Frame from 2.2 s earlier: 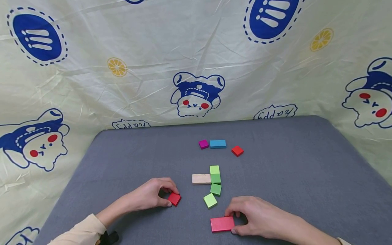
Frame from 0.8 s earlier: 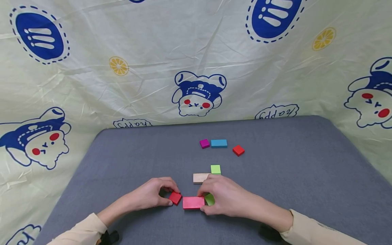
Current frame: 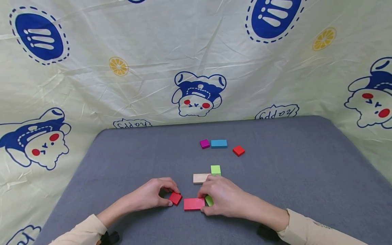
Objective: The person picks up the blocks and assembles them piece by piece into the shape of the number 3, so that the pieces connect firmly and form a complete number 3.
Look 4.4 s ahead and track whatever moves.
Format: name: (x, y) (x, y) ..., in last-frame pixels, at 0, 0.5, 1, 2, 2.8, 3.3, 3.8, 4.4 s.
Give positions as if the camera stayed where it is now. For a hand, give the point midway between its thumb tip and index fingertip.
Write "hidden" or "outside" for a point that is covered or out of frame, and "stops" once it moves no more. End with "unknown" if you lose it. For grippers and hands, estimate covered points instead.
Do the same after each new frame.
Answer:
right hand: (208, 204) (208, 206) (209, 207) (209, 207) (209, 207) (208, 207) (215, 193) (238, 178)

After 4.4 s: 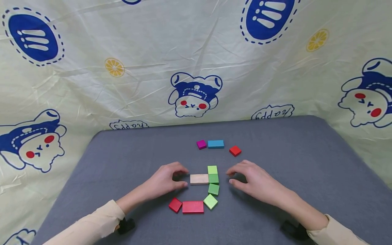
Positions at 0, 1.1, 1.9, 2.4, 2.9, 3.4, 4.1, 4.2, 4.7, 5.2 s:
small red square block: (235, 150) (235, 150) (235, 150) (235, 151) (235, 150) (234, 151) (227, 154) (225, 154) (215, 156) (210, 158)
right hand: (235, 178) (250, 160) (246, 152) (242, 152) (242, 151) (241, 151) (234, 154) (232, 154) (222, 156) (217, 159)

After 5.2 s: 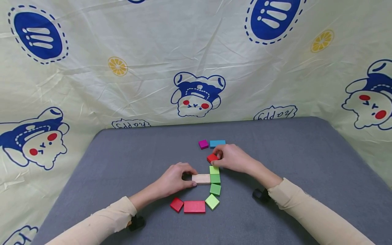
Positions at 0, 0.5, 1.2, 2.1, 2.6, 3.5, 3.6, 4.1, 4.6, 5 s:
right hand: (220, 159) (219, 157) (219, 159) (227, 153) (230, 145) stops

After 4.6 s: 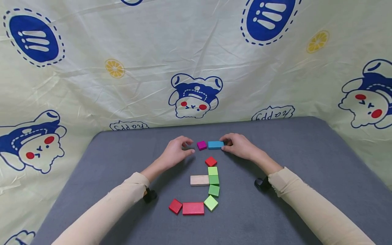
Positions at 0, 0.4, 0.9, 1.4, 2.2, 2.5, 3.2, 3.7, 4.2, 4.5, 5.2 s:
blue rectangular block: (216, 145) (215, 145) (216, 145) (216, 145) (216, 145) (216, 145) (216, 145) (216, 145) (213, 146) (209, 147) (202, 152)
small magenta block: (202, 146) (201, 145) (202, 145) (201, 145) (191, 150) (188, 153) (186, 156) stops
left hand: (201, 147) (205, 143) (209, 144) (208, 145) (199, 150) (195, 153) stops
right hand: (228, 144) (228, 144) (228, 144) (228, 144) (228, 144) (228, 144) (228, 144) (227, 145) (225, 146) (222, 147) (213, 151)

